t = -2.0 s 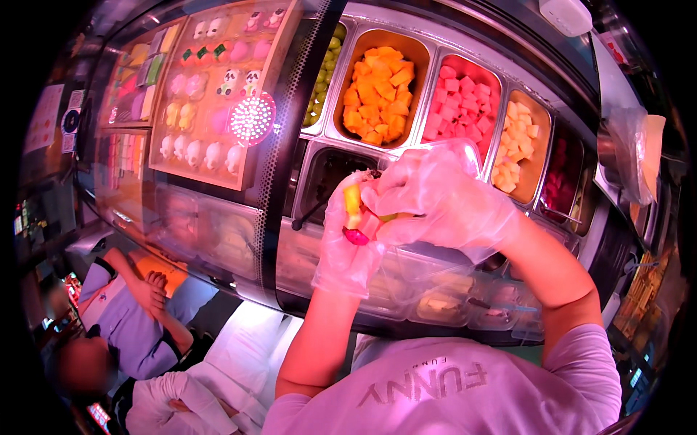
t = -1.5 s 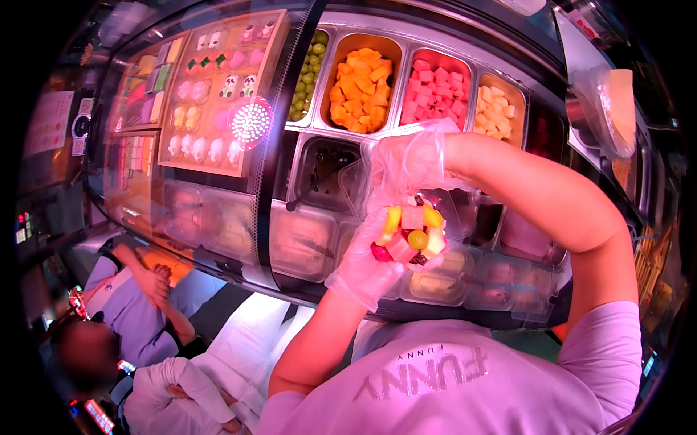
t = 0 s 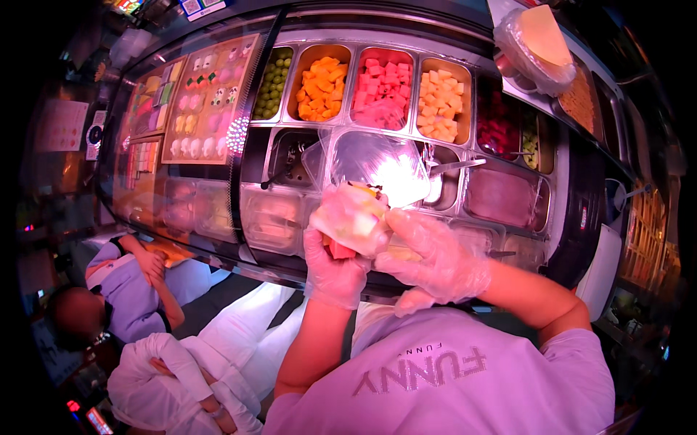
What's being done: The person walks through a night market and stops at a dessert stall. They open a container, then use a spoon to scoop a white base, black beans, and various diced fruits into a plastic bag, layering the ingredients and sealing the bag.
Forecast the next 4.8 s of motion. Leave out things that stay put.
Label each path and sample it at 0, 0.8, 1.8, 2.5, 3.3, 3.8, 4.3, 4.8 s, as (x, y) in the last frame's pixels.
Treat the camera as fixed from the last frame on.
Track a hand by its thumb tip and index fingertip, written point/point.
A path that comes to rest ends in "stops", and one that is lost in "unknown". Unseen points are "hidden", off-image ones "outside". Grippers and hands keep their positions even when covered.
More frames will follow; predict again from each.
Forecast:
white dough wrap filled with diced fruit: (352, 220) (412, 278) (428, 284) (437, 275) (435, 284) (438, 291) (447, 292) (456, 274)
left hand: (325, 229)/(346, 191) (378, 276)/(394, 245) (405, 285)/(422, 253) (410, 275)/(433, 246) (399, 282)/(429, 254) (410, 293)/(432, 259) (423, 289)/(440, 259) (424, 280)/(438, 240)
right hand: (403, 297)/(381, 244) (441, 244)/(428, 254) (460, 234)/(455, 230) (454, 230)/(443, 227) (469, 267)/(453, 258) (478, 263)/(469, 255) (491, 257)/(485, 248) (455, 328)/(451, 306)

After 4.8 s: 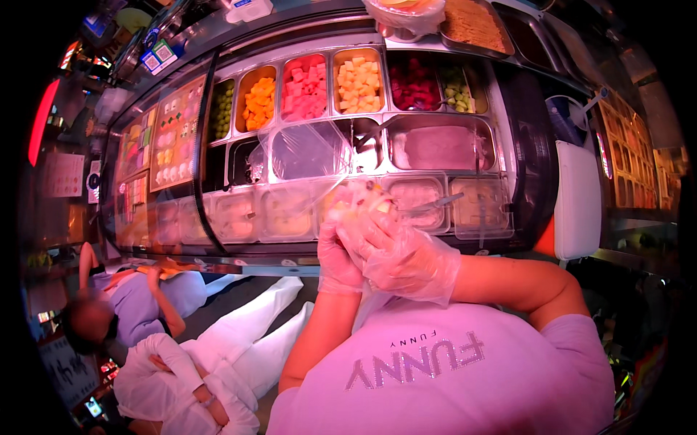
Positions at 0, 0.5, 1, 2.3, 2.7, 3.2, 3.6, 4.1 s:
white dough wrap filled with diced fruit: (362, 209) (399, 200) (403, 206) (364, 206) (386, 217) (389, 216) (391, 215) (402, 224)
left hand: (333, 220)/(349, 187) (361, 209)/(374, 176) (380, 215)/(381, 185) (341, 206)/(353, 182) (368, 228)/(369, 202) (369, 220)/(382, 204) (358, 224)/(372, 209) (391, 229)/(406, 199)
right hand: (374, 261)/(354, 234) (450, 179)/(423, 178) (435, 200)/(423, 195) (424, 195)/(422, 189) (411, 188)/(411, 185) (355, 226)/(344, 211) (314, 263)/(305, 256) (422, 228)/(420, 219)

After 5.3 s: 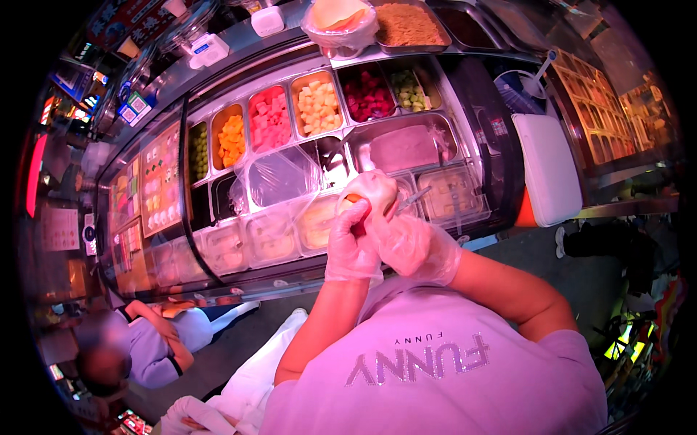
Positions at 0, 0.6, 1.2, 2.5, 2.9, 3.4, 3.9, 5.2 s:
white dough wrap filled with diced fruit: (369, 194) (379, 199) hidden (290, 290) (291, 292) (281, 278) (255, 265) (299, 226)
left hand: (366, 206)/(368, 181) (390, 225)/(391, 214) (388, 120)/(328, 108) (265, 310)/(265, 279) (267, 300)/(260, 283) (267, 275)/(267, 257) (212, 287)/(233, 241) (252, 235)/(273, 195)
right hand: (387, 246)/(377, 226) (397, 180)/(369, 173) (376, 137)/(334, 135) (287, 269)/(284, 254) (286, 270)/(279, 262) (270, 258)/(266, 253) (259, 201)/(252, 210) (345, 296)/(317, 284)

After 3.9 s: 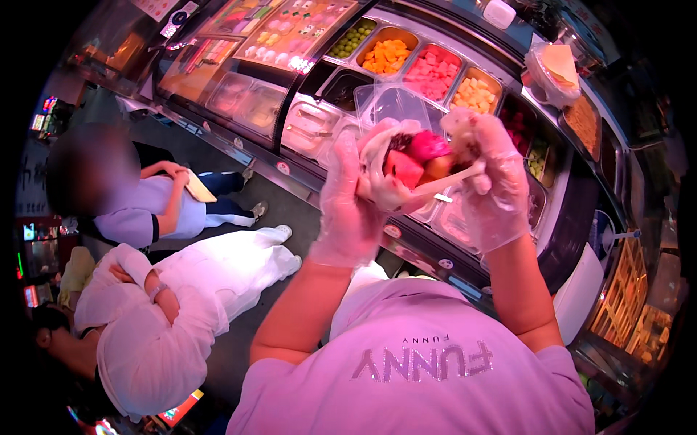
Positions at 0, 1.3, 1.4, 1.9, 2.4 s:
white dough wrap filled with diced fruit: (408, 165) (456, 173) (452, 188) (450, 224) (473, 206)
left hand: (337, 141)/(387, 126) (419, 139)/(452, 131) (422, 159)/(450, 143) (452, 203)/(471, 195) (473, 188)/(485, 189)
right hand: (487, 131)/(463, 127) (453, 258)/(455, 230) (486, 217)/(495, 190) (462, 204)/(452, 201) (498, 182)/(487, 181)

